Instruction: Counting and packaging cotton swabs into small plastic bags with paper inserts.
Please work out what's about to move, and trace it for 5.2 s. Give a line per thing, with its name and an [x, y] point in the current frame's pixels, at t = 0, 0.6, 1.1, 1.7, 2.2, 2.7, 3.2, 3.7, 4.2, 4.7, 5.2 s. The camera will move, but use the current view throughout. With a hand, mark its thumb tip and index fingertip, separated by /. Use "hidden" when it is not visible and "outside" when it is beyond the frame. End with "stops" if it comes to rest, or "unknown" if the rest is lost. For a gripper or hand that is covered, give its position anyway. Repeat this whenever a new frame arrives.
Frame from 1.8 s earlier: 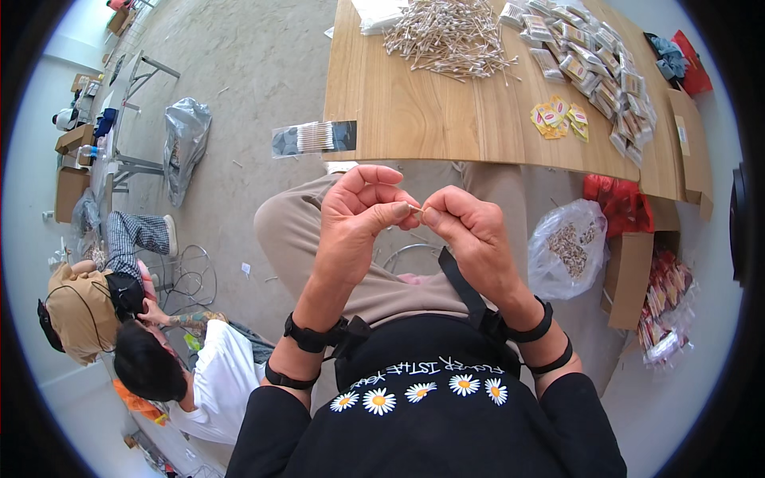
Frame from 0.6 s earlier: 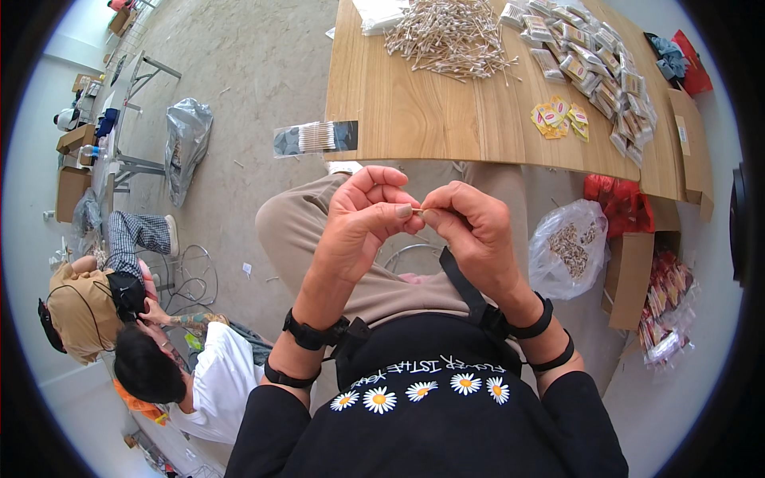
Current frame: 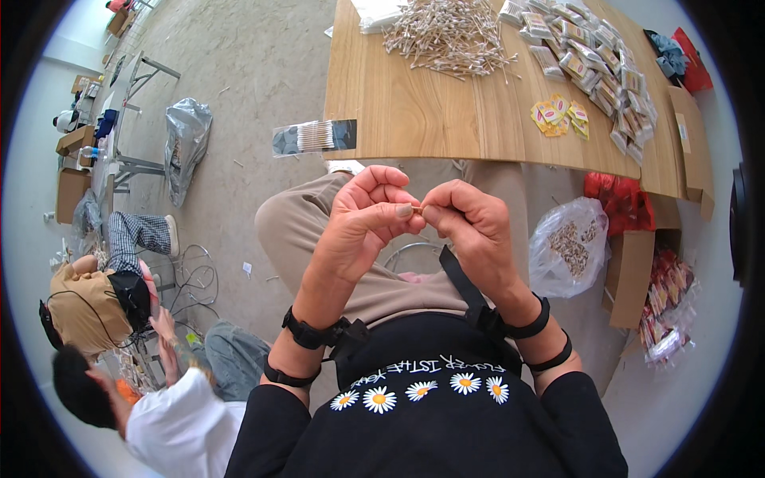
wooden cotton swab: [417, 208] [414, 223] [421, 220] [417, 207] [417, 203] [411, 198] [411, 193] [412, 195] [410, 186] [420, 186] [447, 180]
left hand: [402, 207]/[401, 178] [399, 215]/[402, 186] [373, 219]/[386, 179] [367, 213]/[363, 197] [359, 207]/[353, 194] [384, 198]/[369, 167] [403, 199]/[371, 173] [404, 200]/[371, 184] [418, 220]/[399, 193] [392, 222]/[370, 179] [421, 196]/[422, 169]
right hand: [431, 213]/[430, 216] [427, 226]/[427, 224] [434, 227]/[432, 223] [429, 214]/[420, 216] [429, 211]/[420, 212] [422, 207]/[414, 208] [422, 198]/[415, 208] [421, 202]/[423, 201] [421, 194]/[422, 192] [431, 193]/[429, 192] [470, 160]/[458, 172]

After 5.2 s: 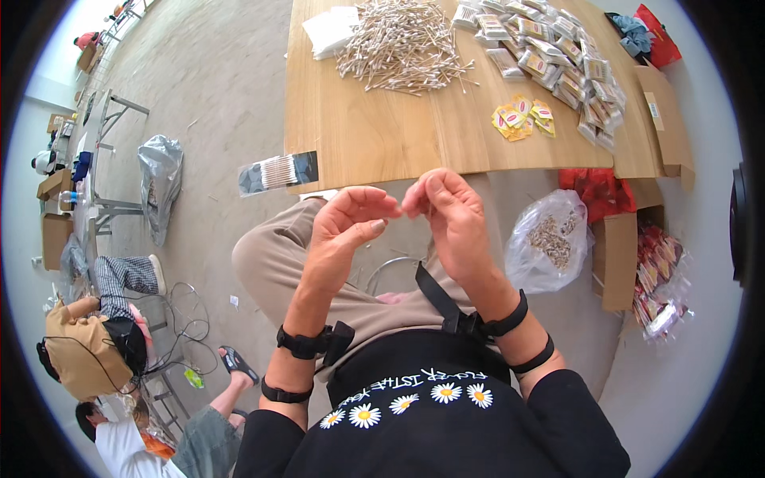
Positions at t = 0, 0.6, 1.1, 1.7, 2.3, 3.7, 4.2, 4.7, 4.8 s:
wooden cotton swab: [408, 205] [433, 194] hidden hidden hidden hidden hidden hidden hidden
left hand: [384, 223]/[383, 195] [420, 205]/[417, 201] [421, 198]/[420, 183] [390, 204]/[383, 191] [377, 206]/[369, 183] [367, 228]/[360, 196] [364, 233]/[358, 204] stops
right hand: [428, 182]/[417, 196] [450, 178]/[444, 188] [555, 147]/[547, 153] [485, 121]/[487, 114] [410, 129]/[413, 129] [540, 117]/[555, 112] [543, 115]/[547, 123] [533, 113]/[534, 125] [536, 113]/[535, 118]

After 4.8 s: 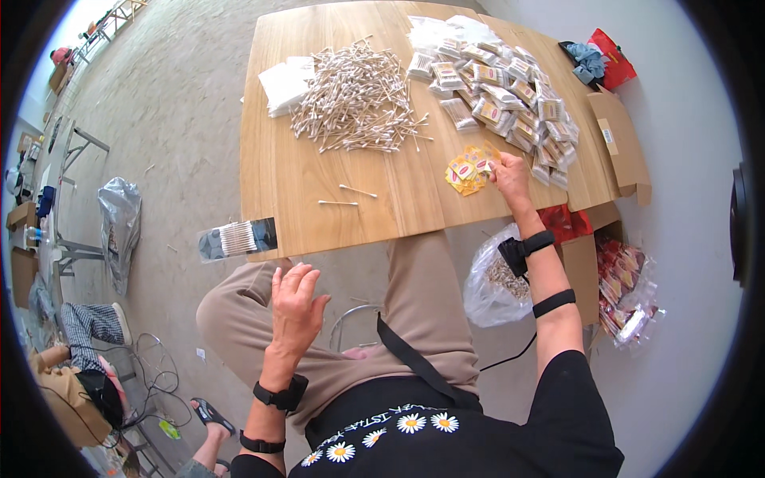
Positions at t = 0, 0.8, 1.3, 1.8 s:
yellow paper insert: [491, 161] [500, 149] [311, 274] [268, 274]
left hand: [325, 299]/[317, 274] [320, 302]/[313, 278] [308, 281]/[303, 264] [263, 273]/[253, 271]
right hand: [488, 160]/[487, 165] [496, 151]/[498, 159] [318, 285]/[337, 285] [282, 275]/[284, 277]

